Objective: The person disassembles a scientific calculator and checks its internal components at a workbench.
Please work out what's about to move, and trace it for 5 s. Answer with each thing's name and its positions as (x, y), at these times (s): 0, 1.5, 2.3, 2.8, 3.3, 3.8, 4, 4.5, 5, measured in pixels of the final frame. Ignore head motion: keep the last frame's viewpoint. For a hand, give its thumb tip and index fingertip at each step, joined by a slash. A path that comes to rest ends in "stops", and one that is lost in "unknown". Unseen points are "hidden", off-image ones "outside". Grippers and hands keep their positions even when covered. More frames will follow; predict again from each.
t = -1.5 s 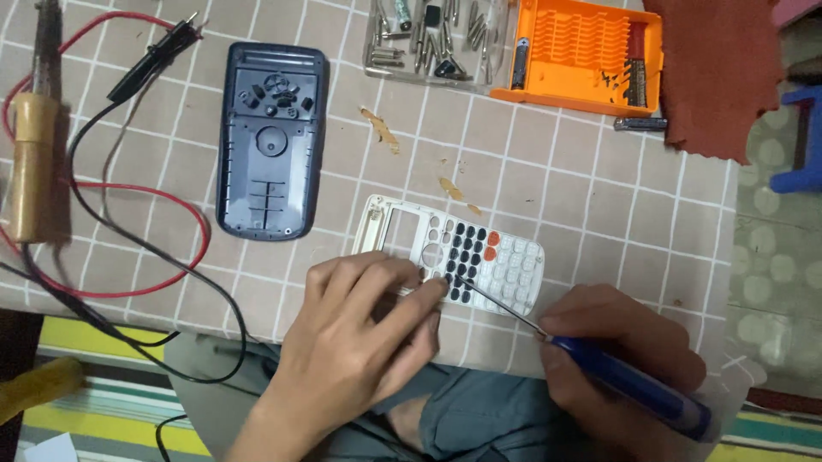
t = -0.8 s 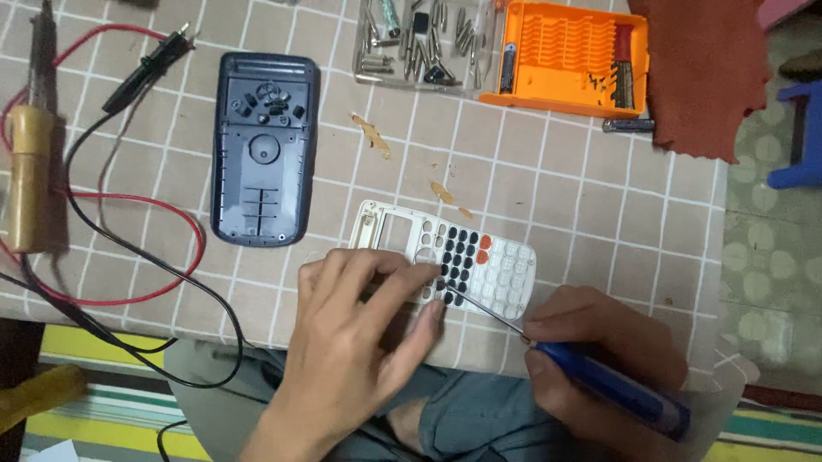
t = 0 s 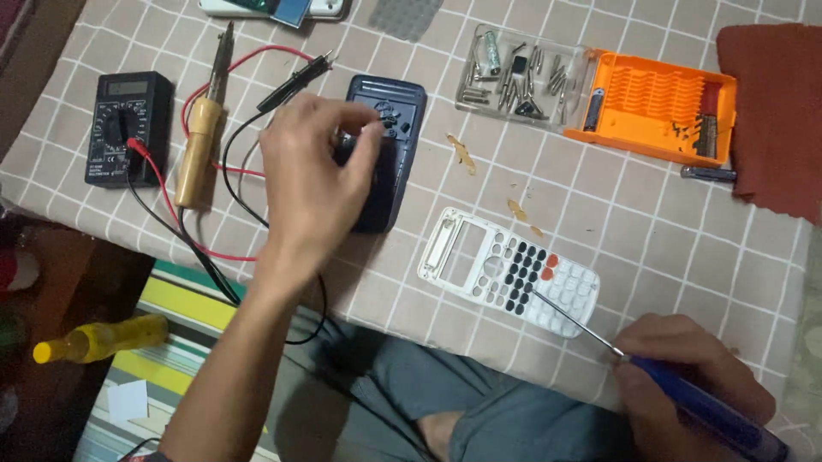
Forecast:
blue-handled screwdriver: (674, 389) (656, 400) (678, 389) (680, 385) (667, 378) (669, 375) (668, 365) (642, 359) (676, 350)
white calculator front shell: (507, 272) (527, 279) (530, 276) (530, 276) (536, 279) (536, 278) (536, 274) (532, 272) (528, 275)
left hand: (375, 131)/(370, 119) (520, 313)/(524, 278) (407, 134)/(404, 127) (484, 271)/(504, 241) (516, 319)/(532, 286) (516, 313)/(531, 285) (519, 308)/(535, 279) (525, 310)/(535, 273) (529, 302)/(532, 265)
right hand: (627, 364)/(634, 348) (602, 384)/(618, 353) (625, 359)/(634, 344) (630, 360)/(638, 338) (618, 357)/(629, 334) (621, 351)/(627, 332) (615, 336)/(626, 324) (586, 336)/(598, 313) (613, 319)/(615, 309)

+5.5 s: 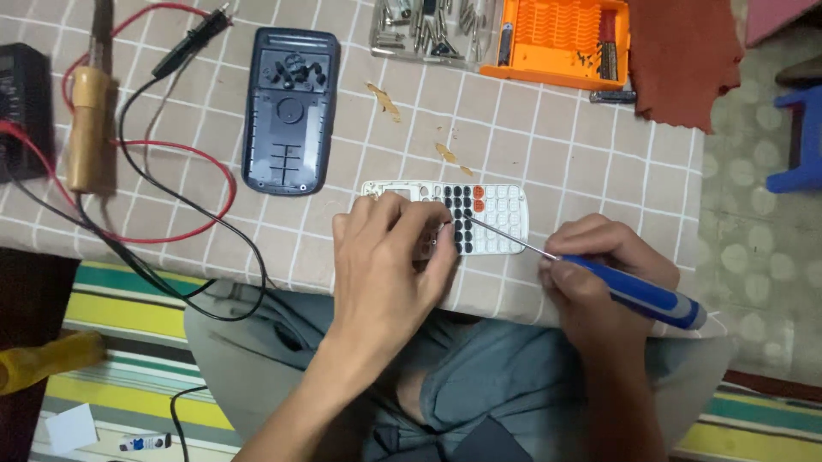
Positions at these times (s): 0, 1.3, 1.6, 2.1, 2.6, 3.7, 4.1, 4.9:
blue-handled screwdriver: (606, 277) (585, 291) (570, 289) (562, 291) (568, 290) (583, 288) (556, 282) (557, 282)
left hand: (449, 234)/(444, 219) (414, 241)/(431, 207) (439, 256)/(452, 219) (439, 250)/(450, 214) (456, 224)/(452, 205) (350, 183)/(370, 146) (429, 240)/(440, 200) (445, 225)/(447, 197)
right hand: (558, 260)/(558, 250) (541, 272)/(547, 258) (531, 275)/(532, 253) (518, 281)/(521, 254) (523, 276)/(525, 253) (543, 265)/(545, 250) (519, 264)/(520, 242) (517, 263)/(516, 245)

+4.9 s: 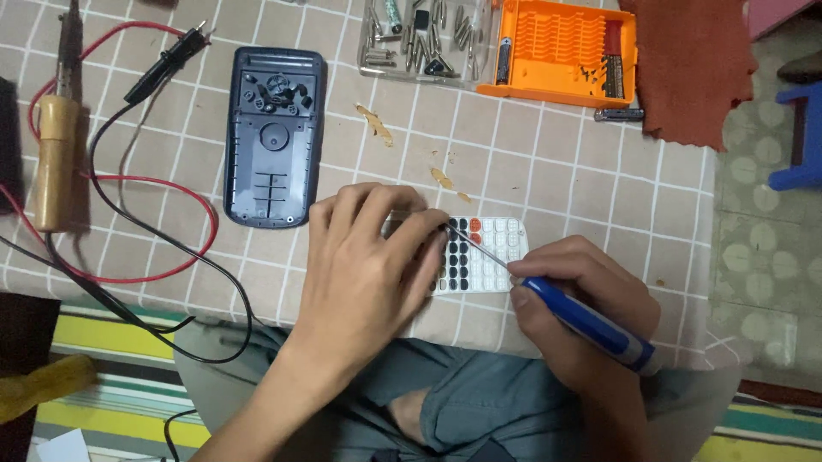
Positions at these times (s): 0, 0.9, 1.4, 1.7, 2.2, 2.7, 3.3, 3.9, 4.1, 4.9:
blue-handled screwdriver: (565, 308) (588, 304) (630, 338) (609, 369) (599, 373) (599, 370) (629, 337) (625, 332) (607, 340) (598, 343)
left hand: (441, 247)/(442, 216) (228, 103)/(222, 102) (333, 230)/(335, 199) (433, 336)/(446, 300) (434, 337)/(447, 296) (443, 315)/(444, 280) (315, 184)/(308, 168) (339, 209)/(345, 178) (417, 319)/(438, 281) (431, 296)/(444, 261)
right hand: (520, 285)/(519, 267) (547, 286)/(548, 266) (571, 333)/(568, 305) (547, 358)/(553, 339) (544, 359)/(546, 338) (547, 361)/(549, 333) (592, 325)/(580, 308) (574, 312)/(572, 301) (560, 325)/(557, 315) (543, 330)/(543, 310)

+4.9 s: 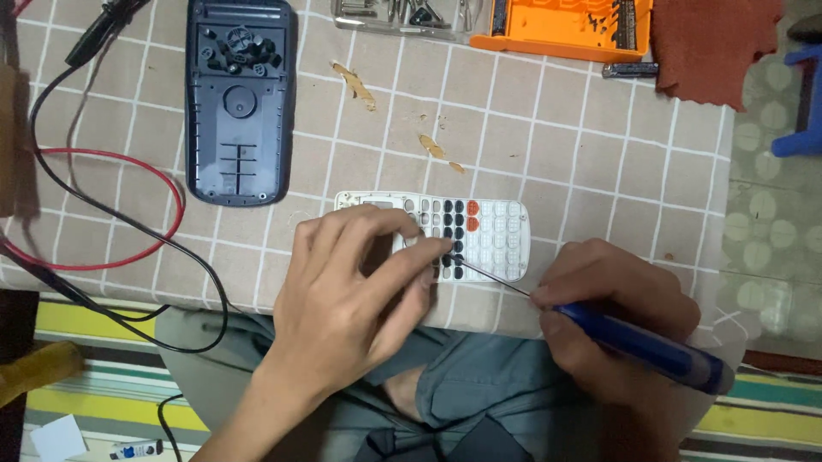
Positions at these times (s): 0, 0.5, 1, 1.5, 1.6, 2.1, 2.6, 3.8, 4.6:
blue-handled screwdriver: (609, 332) (610, 341) (646, 294) (651, 294) (652, 295) (605, 310) (607, 314) (625, 312) (633, 307)
left hand: (425, 282)/(438, 244) (435, 286)/(432, 257) (210, 76)/(190, 55) (287, 152)/(288, 109) (390, 278)/(413, 233) (427, 288)/(440, 252) (439, 271)/(447, 227) (444, 252)/(435, 231) (443, 275)/(437, 246)
right hand: (547, 318)/(548, 297) (546, 334)/(542, 312) (599, 275)/(596, 274) (610, 277)/(600, 272) (602, 284)/(595, 273) (549, 286)/(552, 275) (547, 291)/(551, 278) (566, 290)/(565, 278) (578, 292)/(577, 284)

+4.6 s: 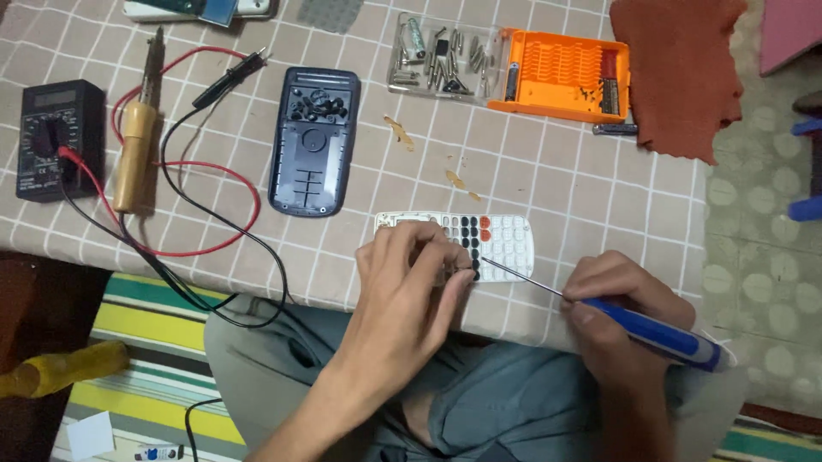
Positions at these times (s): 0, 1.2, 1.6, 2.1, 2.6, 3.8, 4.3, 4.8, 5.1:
blue-handled screwdriver: (619, 317) (600, 325) (587, 327) (591, 333) (616, 324) (586, 331) (575, 327) (579, 333) (597, 325)
left hand: (467, 282)/(463, 258) (454, 286)/(469, 251) (456, 286)/(471, 252) (467, 273)/(472, 244) (454, 258)/(449, 240) (461, 281)/(469, 248) (459, 282)/(468, 244) (466, 271)/(470, 236) (463, 264)/(462, 240)
right hand: (575, 304)/(574, 299) (557, 310)/(562, 289) (542, 314)/(546, 293) (547, 318)/(549, 298) (566, 302)/(568, 297) (542, 314)/(545, 293) (531, 312)/(535, 287) (533, 318)/(534, 293) (555, 309)/(556, 294)

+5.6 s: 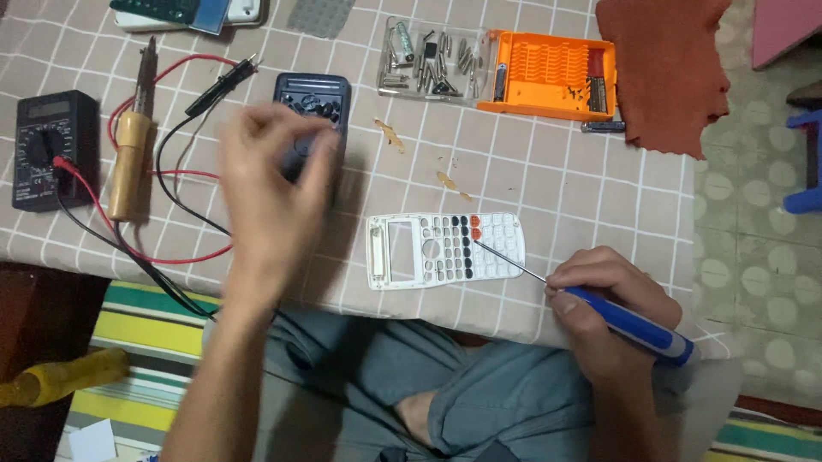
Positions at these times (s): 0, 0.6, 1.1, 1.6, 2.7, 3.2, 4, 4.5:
blue-handled screwdriver: (601, 308) (586, 314) (569, 307) (565, 300) (595, 302) (596, 298) (611, 331) (612, 337)
left hand: (331, 144)/(322, 130) (397, 238)/(412, 201) (449, 269)/(461, 232) (454, 251)/(464, 212) (444, 240)/(442, 220) (319, 128)/(310, 116) (454, 325)/(465, 286) (459, 323)/(467, 285)
right hand: (564, 293)/(561, 278) (549, 290)/(549, 278) (527, 290)/(529, 264) (526, 290)/(526, 268) (558, 284)/(553, 269) (558, 281)/(554, 267) (559, 326)/(566, 309) (556, 331)/(561, 317)

